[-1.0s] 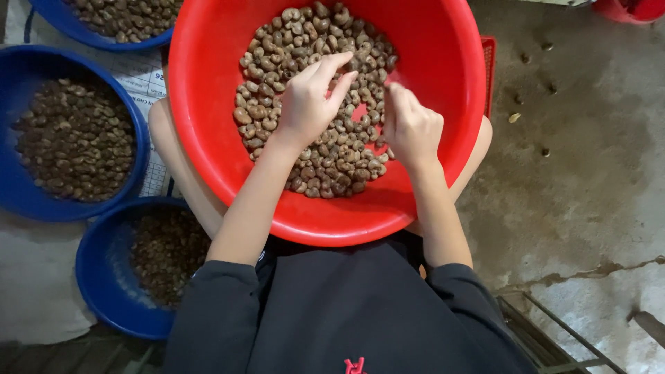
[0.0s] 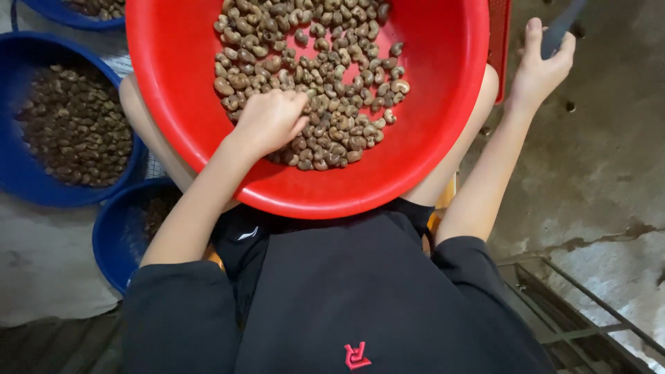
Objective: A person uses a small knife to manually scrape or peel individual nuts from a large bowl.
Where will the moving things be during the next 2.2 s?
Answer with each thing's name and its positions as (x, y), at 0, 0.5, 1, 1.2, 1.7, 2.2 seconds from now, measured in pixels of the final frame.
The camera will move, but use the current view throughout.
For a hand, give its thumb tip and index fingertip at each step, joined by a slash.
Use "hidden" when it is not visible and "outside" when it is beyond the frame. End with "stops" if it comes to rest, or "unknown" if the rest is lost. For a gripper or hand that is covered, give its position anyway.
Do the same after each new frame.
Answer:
small knife with dark blade: (558, 30) (554, 30) outside outside outside outside
brown cashew nut: hidden hidden hidden (346, 46) (326, 12) (331, 23)
left hand: (302, 112)/(296, 108) (358, 152)/(364, 146) (355, 120)/(354, 116) (339, 51)/(343, 38) (326, 28)/outside (335, 41)/(328, 3)
right hand: (538, 21)/(541, 34) (536, 12)/outside unknown

